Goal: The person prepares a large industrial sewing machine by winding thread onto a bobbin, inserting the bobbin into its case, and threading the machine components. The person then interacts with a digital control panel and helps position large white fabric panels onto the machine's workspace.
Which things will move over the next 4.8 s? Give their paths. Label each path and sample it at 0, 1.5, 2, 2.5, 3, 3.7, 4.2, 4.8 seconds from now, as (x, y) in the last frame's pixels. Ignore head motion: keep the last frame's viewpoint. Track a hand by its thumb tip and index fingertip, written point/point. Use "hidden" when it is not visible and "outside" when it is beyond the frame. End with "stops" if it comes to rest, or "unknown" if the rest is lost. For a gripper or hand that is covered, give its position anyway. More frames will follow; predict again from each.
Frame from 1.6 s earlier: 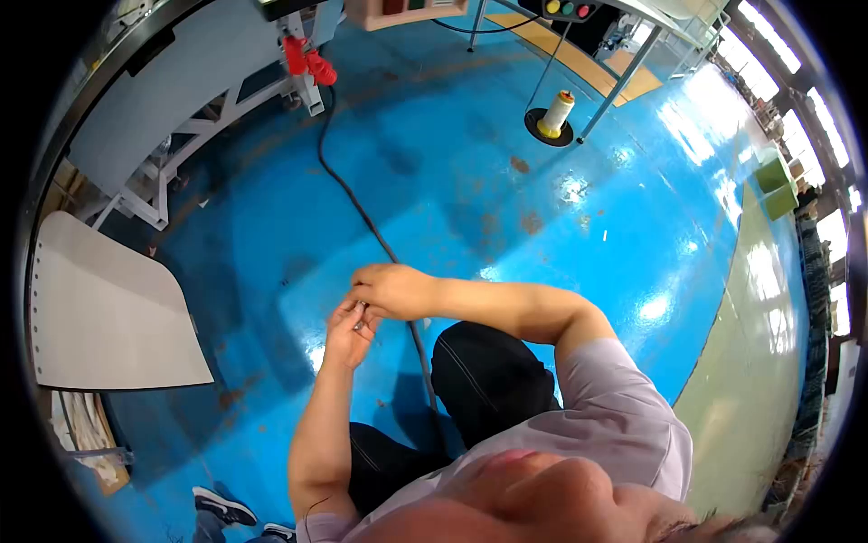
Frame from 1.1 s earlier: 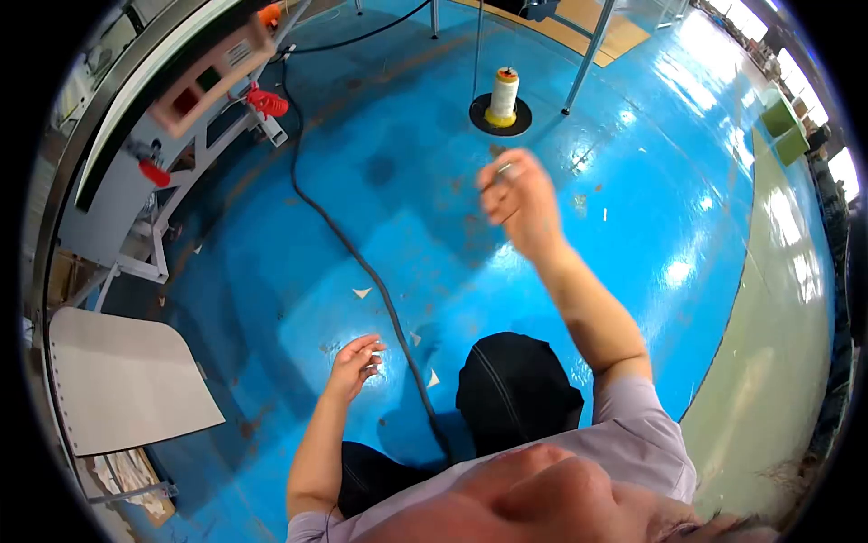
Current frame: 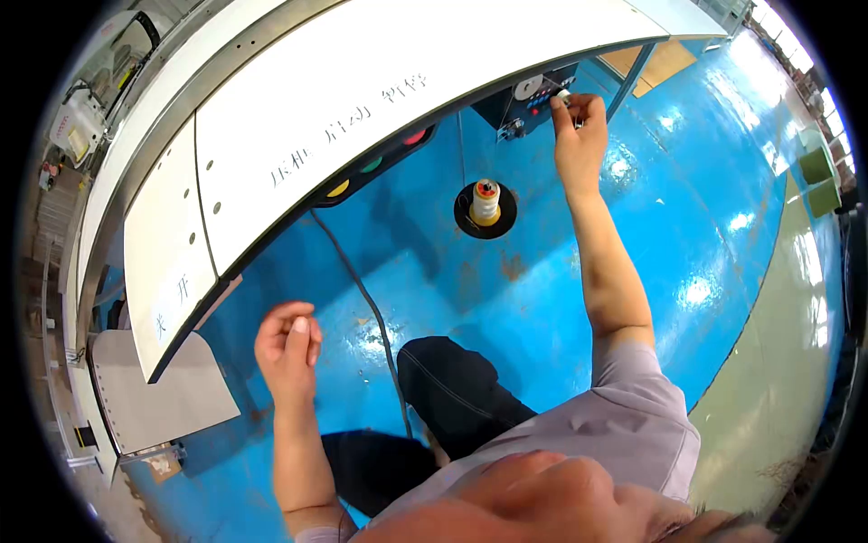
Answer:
bobbin wound with white thread: (563, 95) (563, 95) (564, 97) (593, 128) (597, 152) (598, 145) (578, 103) (575, 75)
metal bobbin case: (579, 121) (582, 122) (583, 121) (612, 154) (615, 177) hidden hidden hidden
left hand: (305, 319)/(308, 307) (465, 320)/(467, 315) (468, 325)/(471, 320) (515, 248)/(514, 237) (597, 159)/(587, 149) (596, 151)/(589, 146) (558, 227)/(558, 215) (495, 310)/(494, 303)
right hand: (555, 96)/(570, 101) (558, 98)/(570, 104) (558, 100)/(574, 107) (583, 130)/(598, 137) (585, 154)/(605, 160) (607, 138)/(598, 140) (586, 91)/(577, 103) (577, 64)/(572, 73)

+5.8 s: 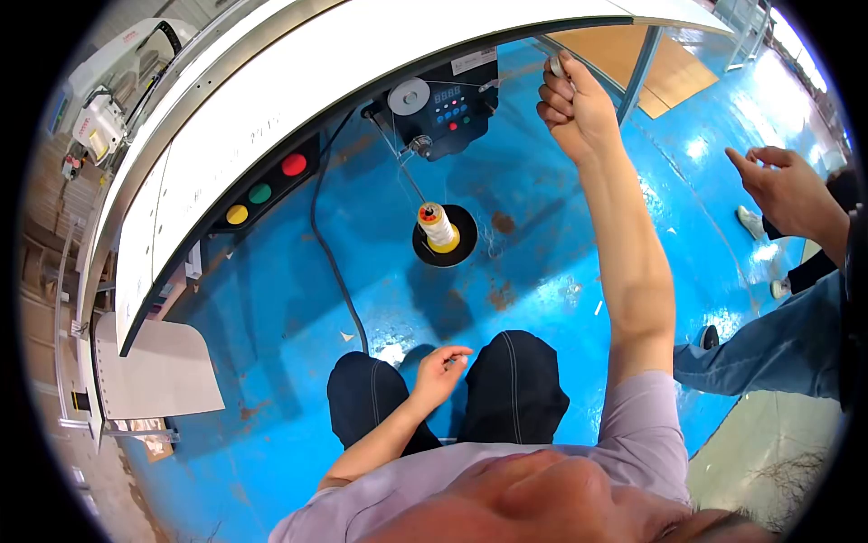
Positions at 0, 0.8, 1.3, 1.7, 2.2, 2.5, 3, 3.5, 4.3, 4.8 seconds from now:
bobbin wound with white thread: (556, 65) (513, 57) (515, 30) (537, 29) (555, 24) outside (541, 113) (465, 223) (513, 220) (494, 407)
left hand: (465, 357)/(468, 349) (468, 363)/(472, 356) (460, 358)/(464, 351) (397, 220)/(386, 196) (399, 189)/(411, 180) (401, 196)/(414, 188) (390, 208)/(385, 185) (461, 244)/(466, 230) (409, 255)/(416, 256) (302, 369)/(300, 365)
right hand: (564, 52)/(558, 68) (512, 32)/(513, 57) (518, 7)/(525, 33) (539, 6)/(527, 27) (563, 2)/(541, 22) outside/(544, 3) (554, 87)/(538, 107) (460, 218)/(462, 216) (527, 204)/(511, 214) (501, 427)/(485, 399)

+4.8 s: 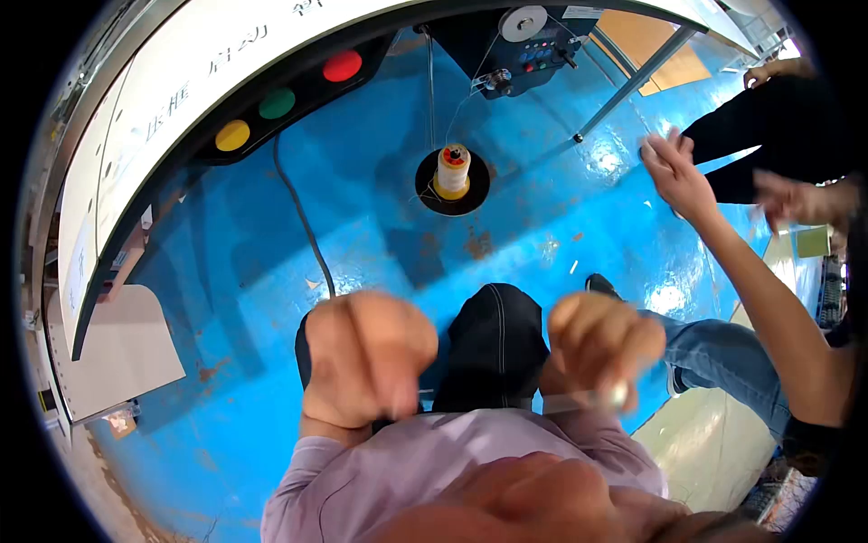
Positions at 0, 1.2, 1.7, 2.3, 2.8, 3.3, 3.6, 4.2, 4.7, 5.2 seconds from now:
bobbin wound with white thread: (617, 395) (609, 414) (616, 215) (594, 203) (595, 213) (603, 204) (614, 200) (615, 201) (604, 203) (604, 196)
empty black bobbin: hidden hidden (416, 300) (534, 212) (528, 209) (521, 206) (484, 309) (493, 267) (504, 212) (537, 194)
metal bobbin case: hidden hidden (635, 239) (617, 227) (620, 232) (626, 227) (637, 223) (639, 228) (631, 229) (627, 219)
left hand: (375, 381)/(374, 377) (386, 285)/(373, 310) (435, 302)/(438, 285) (577, 212)/(570, 203) (563, 210)/(556, 205) (558, 203)/(549, 203) (497, 289)/(497, 285) (514, 270)/(520, 274) (528, 217)/(538, 199) (579, 192)/(575, 186)
right hand: (628, 415)/(604, 387) (615, 440)/(593, 402) (615, 207)/(620, 205) (600, 209)/(595, 200) (599, 219)/(596, 208) (612, 209)/(602, 199) (622, 203)/(612, 196) (625, 203)/(612, 194) (614, 206)/(604, 198) (614, 198)/(602, 191)

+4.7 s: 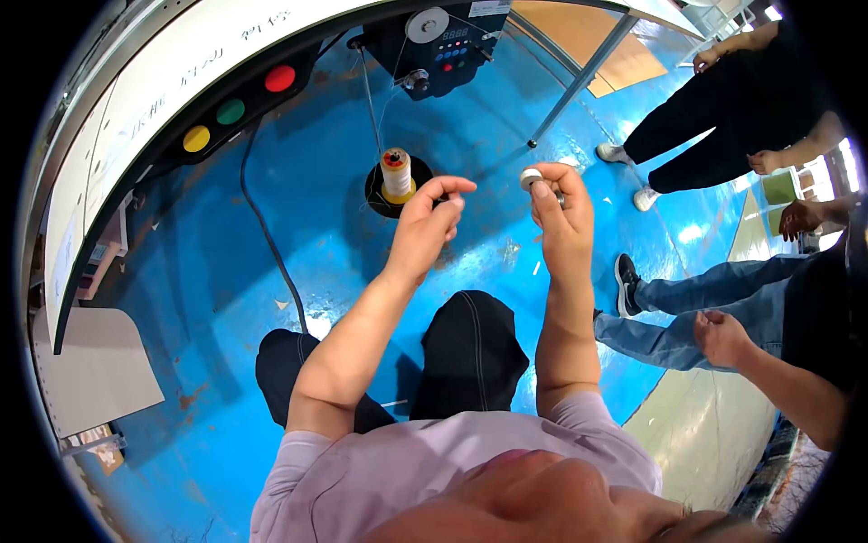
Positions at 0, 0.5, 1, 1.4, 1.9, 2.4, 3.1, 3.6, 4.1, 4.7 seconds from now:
bobbin wound with white thread: (530, 178) (528, 169) (514, 165) (483, 167) (496, 157) (525, 149) (529, 151) (521, 150) (506, 156) (504, 153)
empty black bobbin: (441, 202) (464, 178) (449, 187) (446, 178) (448, 169) (456, 155) (450, 158) (430, 149) (467, 146) (430, 180)
metal bobbin case: (560, 198) (556, 190) (547, 187) (524, 188) hidden hidden hidden hidden hidden (543, 175)
left hand: (463, 204)/(472, 188) (503, 170)/(499, 166) (460, 189)/(468, 161) (457, 179)/(466, 157) (459, 168)/(475, 154) (499, 154)/(495, 147) (492, 155)/(488, 155) (438, 156)/(449, 133) (467, 150)/(466, 123) (437, 144)/(452, 160)
right hand: (538, 178)/(530, 174) (539, 172)/(528, 168) (529, 168)/(519, 161) (504, 171)/(493, 164) (521, 163)/(507, 153) (544, 158)/(530, 147) (547, 157)/(532, 150) (540, 155)/(524, 148) (530, 160)/(513, 150) (523, 157)/(511, 151)

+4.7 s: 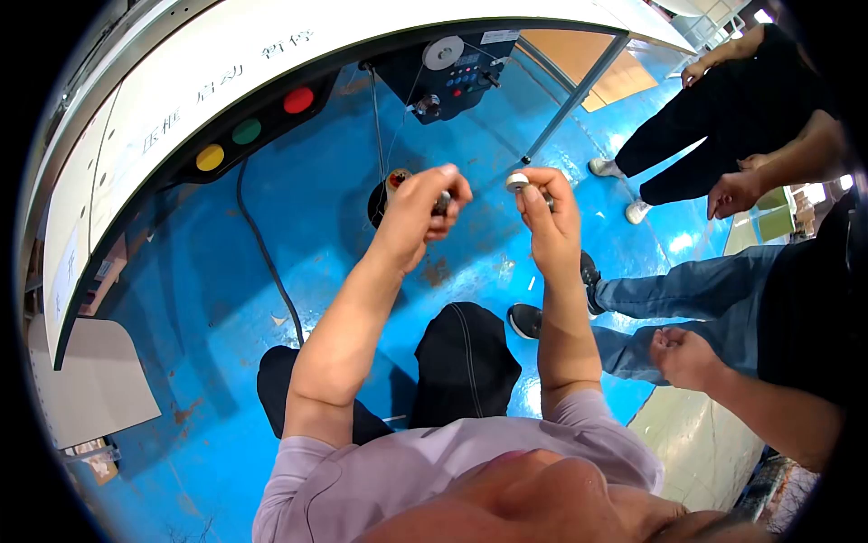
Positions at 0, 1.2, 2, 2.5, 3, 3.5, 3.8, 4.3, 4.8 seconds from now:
bobbin wound with white thread: (517, 182) (490, 193) (649, 157) (649, 157) (649, 157) (649, 157) (649, 157) (641, 118) (608, 147)
empty black bobbin: (441, 204) (438, 204) hidden hidden (433, 222) (451, 200) (503, 166) (515, 158) (527, 151)
metal bobbin case: (548, 200) (526, 219) hidden hidden hidden hidden hidden hidden (596, 268)
left hand: (448, 169)/(461, 185) (472, 187)/(479, 189) (434, 186)/(441, 182) (446, 203)/(451, 210) (464, 211)/(464, 209) (489, 187)/(489, 185) (551, 159)/(547, 150) (632, 126)/(604, 119) (572, 142)/(553, 140)
right hand: (530, 183)/(517, 176) (492, 200)/(500, 189) (555, 201)/(536, 182) (458, 242)/(451, 246) (441, 265)/(439, 267) (450, 261)/(446, 267) (477, 247)/(475, 250) (548, 237)/(545, 235) (575, 239)/(591, 220)

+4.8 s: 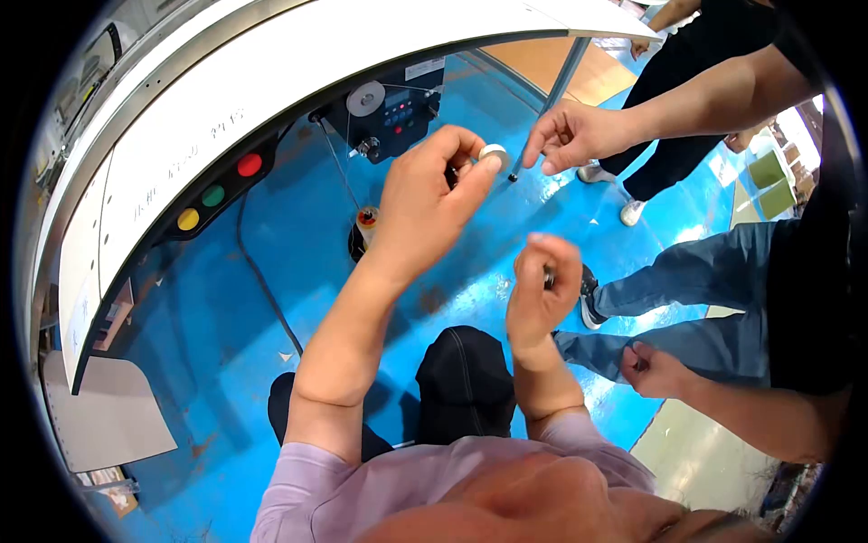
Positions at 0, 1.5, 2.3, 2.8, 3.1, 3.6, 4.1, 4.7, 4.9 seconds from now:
bobbin wound with white thread: (494, 159) (391, 206) (381, 203) (379, 207) (378, 200) (372, 197) (403, 151) stops
empty black bobbin: (452, 175) (359, 234) (353, 233) (350, 236) (347, 228) (345, 226) (352, 219) (369, 216) (374, 224)
left hand: (493, 157)/(478, 159) (396, 210)/(387, 203) (390, 205)/(380, 198) (385, 210)/(375, 205) (383, 203)/(372, 196) (379, 199)/(368, 194) (400, 196)/(375, 165) (427, 197)/(398, 158) (430, 205)/(404, 169)
right hand: (523, 252)/(535, 230) (462, 194)/(457, 199) (465, 189)/(458, 197) (469, 191)/(459, 199) (494, 197)/(483, 203) (403, 273)/(400, 274) (398, 270)/(393, 274) (395, 281)/(391, 292) (399, 284)/(394, 296)

